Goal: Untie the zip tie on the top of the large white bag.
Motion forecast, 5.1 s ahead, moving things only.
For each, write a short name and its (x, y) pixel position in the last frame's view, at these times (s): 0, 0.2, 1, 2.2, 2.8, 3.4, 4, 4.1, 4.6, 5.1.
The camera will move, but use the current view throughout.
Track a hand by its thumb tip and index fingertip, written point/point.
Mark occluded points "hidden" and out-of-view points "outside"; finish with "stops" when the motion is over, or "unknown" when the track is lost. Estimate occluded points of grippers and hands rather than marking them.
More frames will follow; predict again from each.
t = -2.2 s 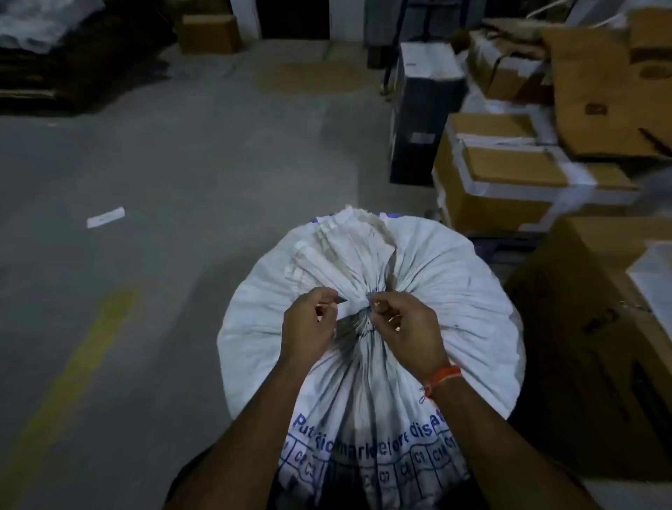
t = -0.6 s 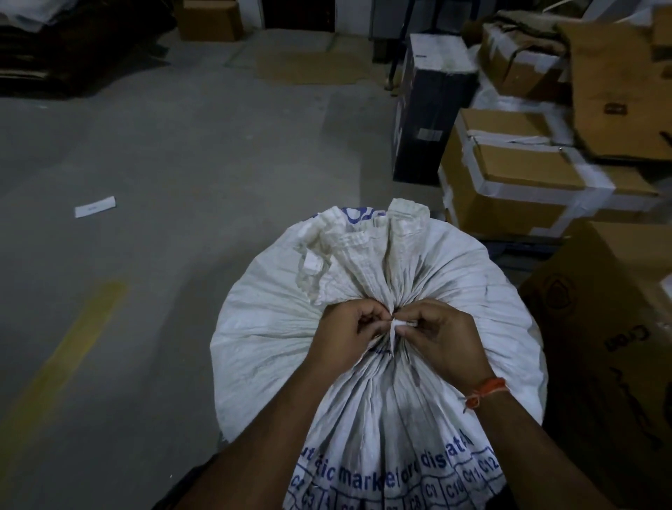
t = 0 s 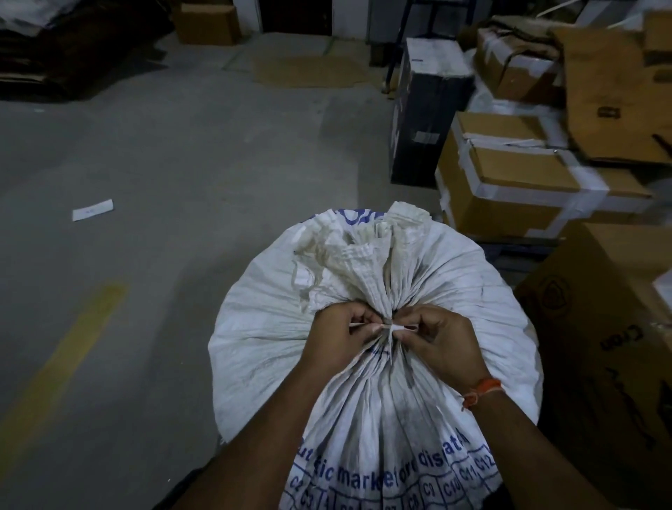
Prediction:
right hand: (397, 334)/(397, 323) (395, 332)/(394, 322) (392, 330)/(391, 321) (416, 353)/(424, 352) (401, 331)/(403, 331) (392, 338)/(396, 341) (394, 341)/(397, 345) (389, 341)/(393, 344) (401, 342)/(402, 345) (394, 328)/(388, 327)

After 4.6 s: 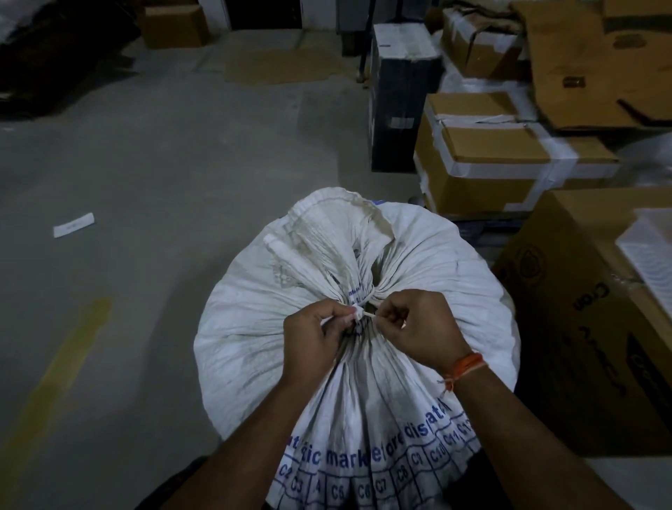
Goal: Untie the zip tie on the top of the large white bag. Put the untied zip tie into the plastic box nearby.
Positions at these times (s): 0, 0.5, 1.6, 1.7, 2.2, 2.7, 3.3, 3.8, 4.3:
white zip tie: (360, 312) (364, 317) (577, 209) (621, 199) outside outside outside outside outside
large white woven bag: (356, 345) (356, 346) (390, 305) stops
clear plastic box with hinged lid: (648, 256) (648, 256) (648, 256) (648, 256) (648, 256) (648, 256) outside outside outside
left hand: (347, 316)/(354, 313) (345, 305)/(356, 302) (522, 259)/(537, 252) (570, 254)/(589, 247) outside outside outside outside outside
right hand: (378, 320)/(380, 323) (371, 307)/(366, 307) (652, 277)/(653, 273) outside outside outside outside outside outside

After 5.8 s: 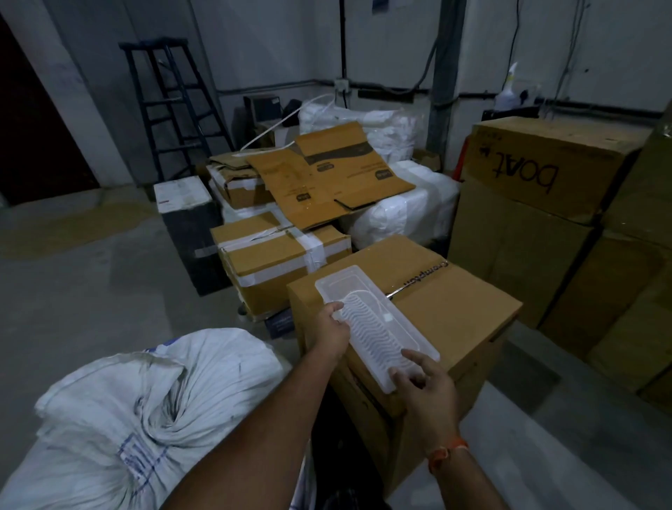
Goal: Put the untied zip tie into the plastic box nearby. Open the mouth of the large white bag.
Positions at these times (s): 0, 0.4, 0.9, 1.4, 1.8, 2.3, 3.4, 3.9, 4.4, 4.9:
large white woven bag: (163, 426) (163, 426) (163, 426) (163, 426) (163, 426) (115, 503) (98, 501) outside outside outside
clear plastic box with hinged lid: (375, 326) (373, 328) (376, 332) (386, 311) stops
left hand: (347, 321)/(345, 304) (342, 306)/(332, 293) (339, 307)/(332, 292) (257, 341)/(256, 326) (137, 412)/(136, 398) (57, 471)/(63, 444) (59, 429)/(57, 398) (106, 451)/(114, 418) outside outside
right hand: (392, 369)/(399, 352) (406, 308)/(402, 299) (385, 300)/(375, 296) (306, 329)/(300, 321) (185, 399)/(178, 388) (90, 449)/(86, 431) (143, 438)/(122, 441) (106, 382)/(131, 359) (243, 471)/(235, 446) (293, 441)/(274, 430)

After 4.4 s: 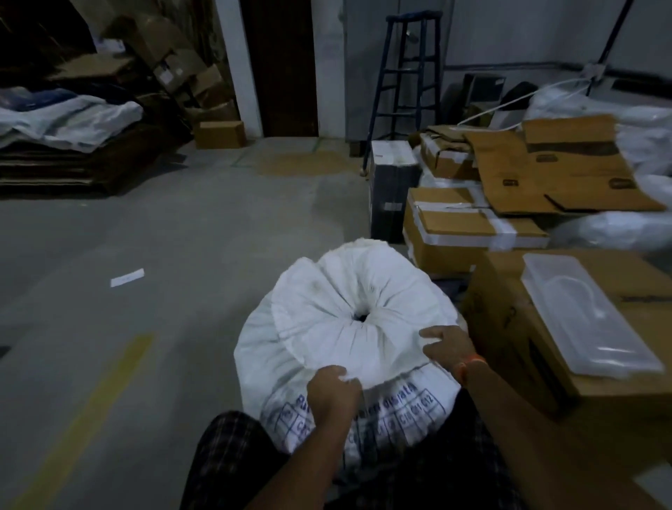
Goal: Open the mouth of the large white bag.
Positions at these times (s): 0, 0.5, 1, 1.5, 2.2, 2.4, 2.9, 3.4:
left hand: (356, 384)/(349, 378) (326, 321)/(325, 321) (318, 307)/(319, 304) (261, 344)/(250, 333) (325, 400)/(342, 353) (311, 429)/(331, 398) (327, 357)/(342, 347) (317, 304)/(321, 295)
right hand: (430, 355)/(424, 339) (464, 363)/(447, 348) (420, 300)/(434, 305) (471, 336)/(469, 319) (386, 397)/(360, 366) (412, 387)/(392, 369) (394, 351)/(385, 351) (410, 298)/(405, 292)

